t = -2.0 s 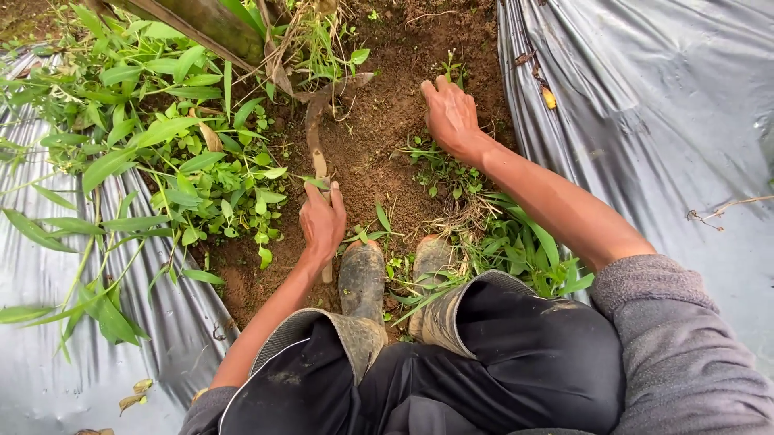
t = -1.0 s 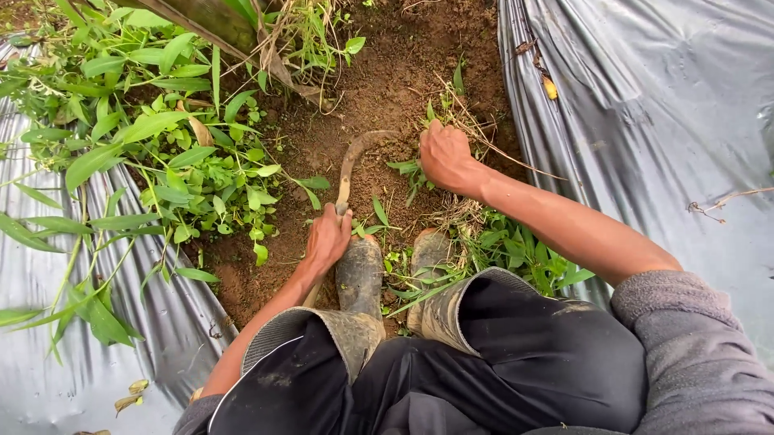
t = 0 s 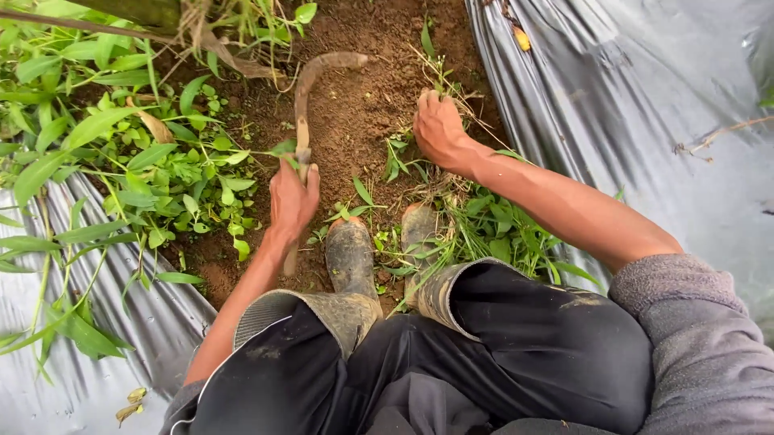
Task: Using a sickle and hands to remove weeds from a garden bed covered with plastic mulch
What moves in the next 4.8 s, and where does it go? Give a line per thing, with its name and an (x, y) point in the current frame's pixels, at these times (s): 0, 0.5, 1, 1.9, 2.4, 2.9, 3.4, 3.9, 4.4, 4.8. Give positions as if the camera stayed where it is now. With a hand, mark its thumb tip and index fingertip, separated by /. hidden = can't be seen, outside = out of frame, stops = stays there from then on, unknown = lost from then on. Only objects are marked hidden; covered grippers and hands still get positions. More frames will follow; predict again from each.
curved sickle with wooden handle: (302, 151) (341, 181) (257, 180) (324, 110) (323, 116) (310, 76) (305, 69) (301, 68) (308, 74) (313, 94)
handful of small weeds and dry stalks: (443, 87) (451, 135) (451, 135) hidden hidden hidden hidden hidden hidden hidden
left hand: (310, 173)/(303, 166) (341, 191)/(339, 194) (262, 201)/(251, 193) (354, 189)/(331, 166) (401, 181)/(382, 156) (336, 127)/(310, 118) (288, 115)/(277, 108) (307, 111)/(294, 112) (319, 86)/(315, 109) (321, 100)/(308, 125)
right hand: (423, 131)/(421, 112) (463, 196)/(461, 172) (363, 240)/(323, 231) (408, 205)/(414, 202) (485, 205)/(490, 195) (496, 239)/(504, 217) (503, 277)/(501, 269) (513, 343)/(514, 334) outside outside

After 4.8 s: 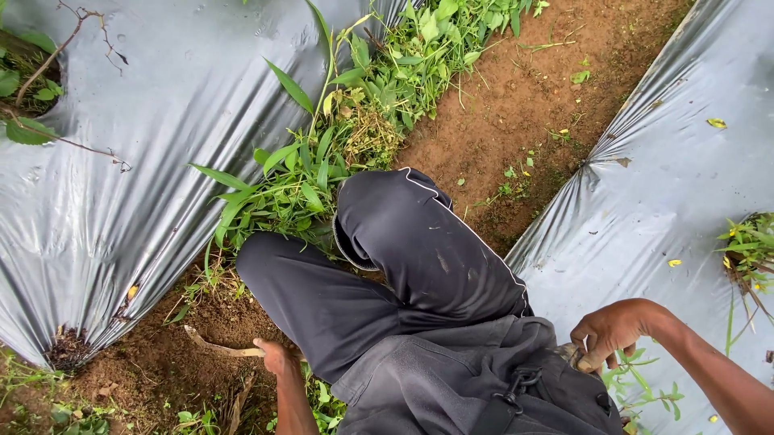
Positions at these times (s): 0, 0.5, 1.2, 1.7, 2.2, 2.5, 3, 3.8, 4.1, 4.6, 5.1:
curved sickle with wooden handle: (252, 353) (274, 344) (273, 337) (309, 365) (386, 354) (421, 335) (425, 406) outside outside outside outside
left hand: (254, 345)/(275, 346) (282, 326)/(288, 353) (280, 323)/(301, 329) (316, 354)/(326, 353) (394, 337)/(399, 349) (425, 318)/(431, 317) (421, 384)/(424, 393) outside outside outside outside

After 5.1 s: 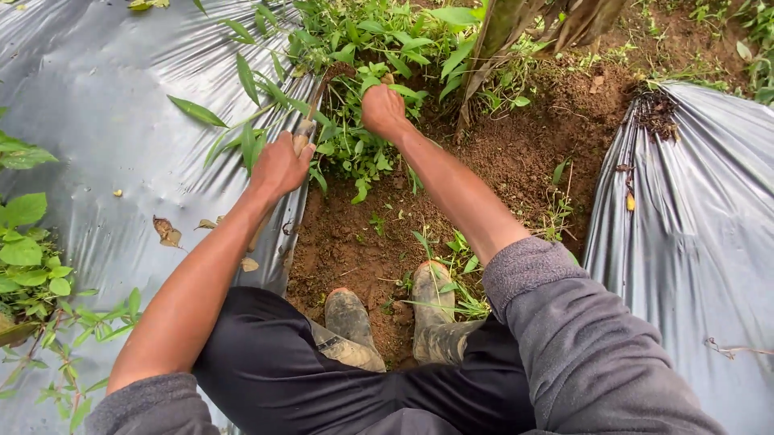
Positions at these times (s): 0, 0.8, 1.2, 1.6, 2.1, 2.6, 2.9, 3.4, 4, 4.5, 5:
curved sickle with wooden handle: (305, 128) (309, 140) (303, 141) (273, 171) (217, 130) (218, 148) (243, 151) (330, 187) (355, 217) (357, 243) (362, 234)
left hand: (317, 154)/(299, 157) (314, 157)/(298, 158) (299, 161)/(290, 162) (279, 195)/(259, 198) (233, 148)/(220, 162) (233, 171)/(220, 182) (258, 176)/(240, 187) (331, 211)/(324, 209) (365, 221)/(361, 223) (364, 244)/(361, 245) (370, 235)/(368, 237)
right hand: (373, 111)/(374, 117) (381, 113)/(371, 117) (384, 106)/(374, 116) (422, 157)/(425, 160) (384, 209)/(388, 215) (360, 152)/(356, 132) (362, 158)/(366, 147) (372, 152)/(375, 174) (378, 161)/(380, 169) (381, 167)/(382, 164) (385, 171)/(382, 166)

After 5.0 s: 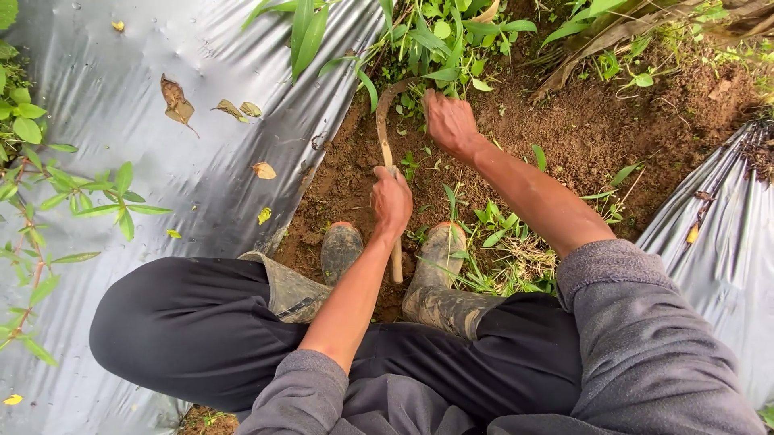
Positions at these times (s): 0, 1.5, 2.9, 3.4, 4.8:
curved sickle with wooden handle: (389, 169) (368, 192) (381, 172) (376, 188) (383, 180)
left hand: (398, 173)/(394, 175) (379, 196)/(373, 198) (391, 179)/(384, 185) (387, 192)/(374, 193) (392, 185)/(381, 183)
right hand: (435, 104)/(432, 96) (403, 147)/(387, 129) (420, 109)/(412, 100) (417, 109)/(414, 103) (453, 119)/(444, 105)

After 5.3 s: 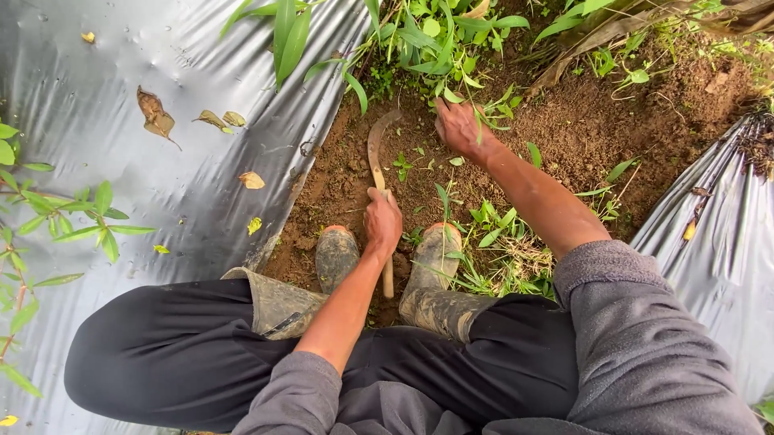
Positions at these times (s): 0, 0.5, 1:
left hand: (387, 190)/(382, 191) (392, 204)/(387, 207) (380, 189)/(375, 189)
right hand: (438, 124)/(435, 111) (435, 117)/(431, 103) (421, 108)/(410, 102)

